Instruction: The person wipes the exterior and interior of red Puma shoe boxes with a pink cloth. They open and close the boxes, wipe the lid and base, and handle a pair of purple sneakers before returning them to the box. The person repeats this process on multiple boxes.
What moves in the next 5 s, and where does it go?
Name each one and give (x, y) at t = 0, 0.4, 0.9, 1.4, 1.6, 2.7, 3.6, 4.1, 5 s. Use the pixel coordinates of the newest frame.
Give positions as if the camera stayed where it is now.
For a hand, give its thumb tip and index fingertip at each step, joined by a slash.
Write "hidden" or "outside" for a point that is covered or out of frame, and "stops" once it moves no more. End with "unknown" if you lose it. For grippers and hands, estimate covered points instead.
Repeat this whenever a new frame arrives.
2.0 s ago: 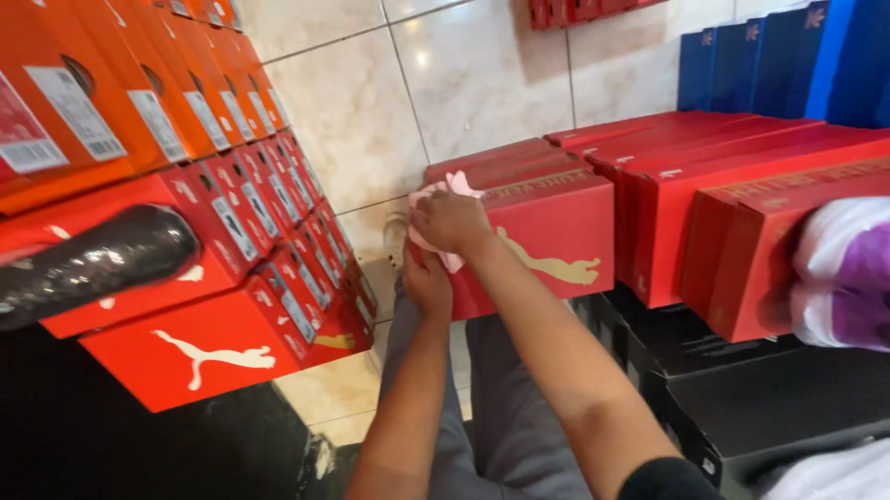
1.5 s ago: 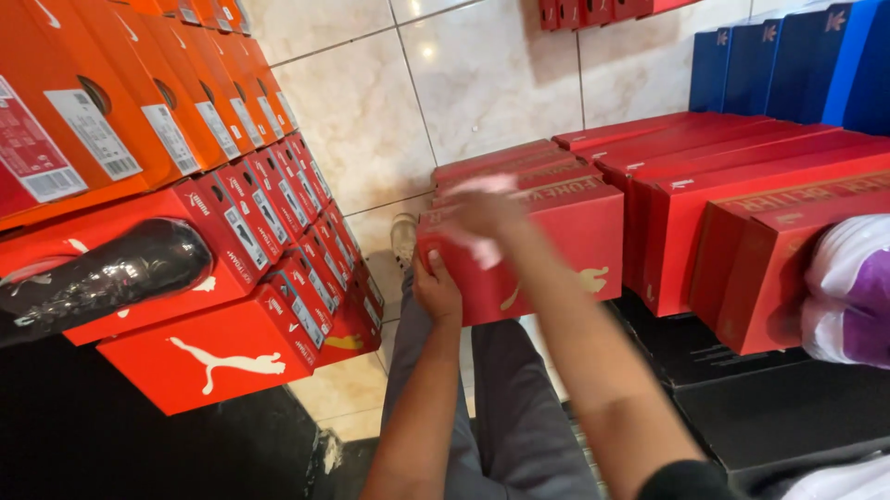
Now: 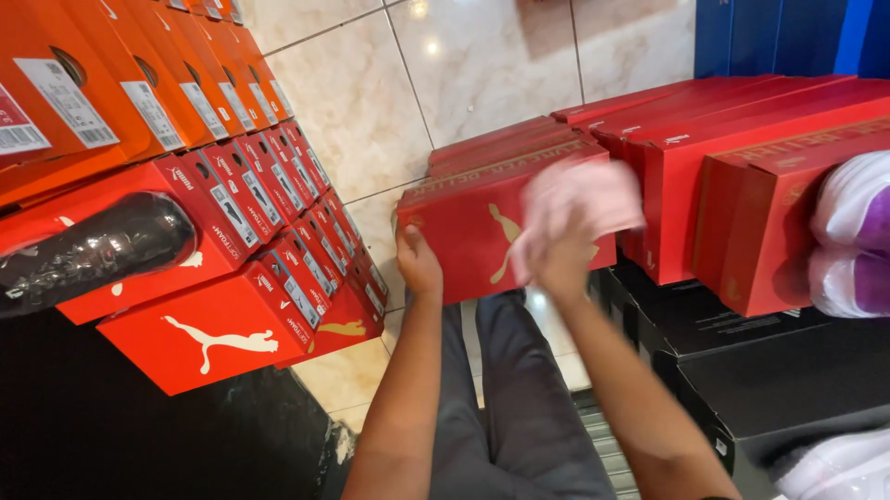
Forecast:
red Puma shoe box with gold logo: (508, 229) (509, 228) (497, 223) (502, 226) (509, 226) (522, 218) (528, 216) (515, 227) (522, 235)
pink cloth: (581, 206) (577, 159) (593, 179) (579, 218) (487, 251) (532, 282) (455, 357) (414, 292) (418, 223)
left hand: (413, 223)/(407, 216) (427, 215)/(405, 213) (408, 214)/(392, 214) (424, 213)/(402, 212) (423, 217)/(403, 213) (430, 219)/(409, 213) (430, 239)/(405, 220) (402, 282)/(386, 267) (402, 199)/(396, 180)
right hand: (529, 239)/(538, 206) (593, 134)/(591, 130) (600, 179)/(589, 180) (526, 224)/(552, 201) (463, 300)/(451, 280) (588, 267)/(561, 243) (464, 326)/(454, 327) (496, 253)/(505, 214) (515, 234)/(529, 170)

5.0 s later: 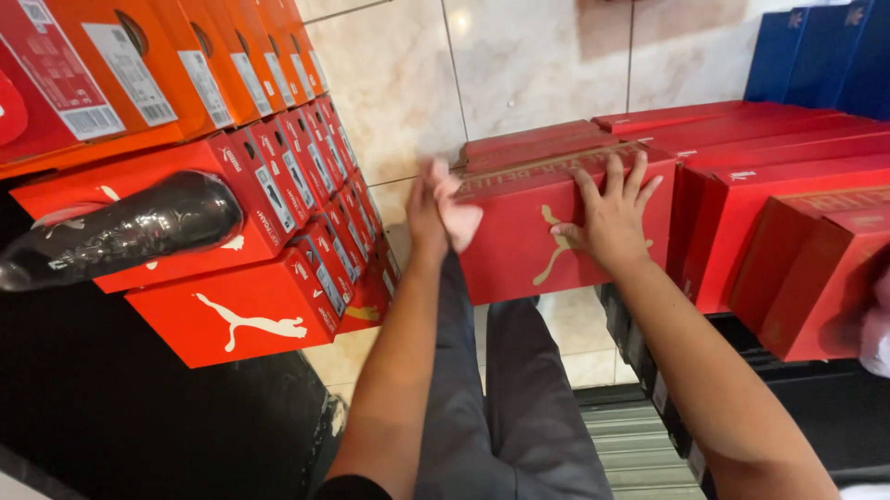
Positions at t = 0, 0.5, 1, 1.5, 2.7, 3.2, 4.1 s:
red Puma shoe box with gold logo: (559, 233) (569, 234) (586, 291) (573, 278) (575, 283) stops
pink cloth: (453, 208) (454, 199) (554, 401) (554, 341) (563, 372) (535, 385) (568, 354)
left hand: (439, 182)/(436, 162) (426, 156)/(426, 133) (552, 371)/(555, 336) (491, 362)/(484, 344) (482, 359)/(479, 342) (478, 357)/(476, 341) (481, 356)/(474, 336)
right hand: (554, 232)/(577, 169) (568, 242)/(574, 188) (566, 416)/(560, 341) (548, 348)/(544, 316) (569, 374)/(570, 371) (535, 397)/(529, 390) (560, 328)/(554, 308)

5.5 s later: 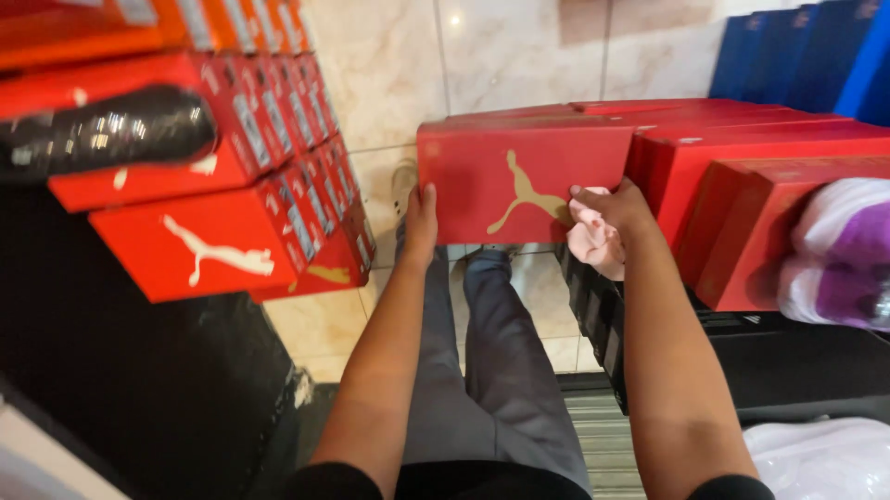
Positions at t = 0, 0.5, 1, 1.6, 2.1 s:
red Puma shoe box with gold logo: (521, 183) (465, 275) (343, 317) (276, 276) (275, 278)
pink cloth: (595, 236) (550, 327) (412, 356) (338, 314) (336, 318)
left hand: (430, 181)/(417, 177) (392, 280)/(378, 272) (287, 323)/(286, 322) (228, 279)/(222, 278) (222, 288)/(221, 288)
right hand: (566, 193)/(596, 188) (526, 298)/(551, 274) (388, 334)/(408, 314) (320, 287)/(338, 269) (325, 292)/(338, 273)

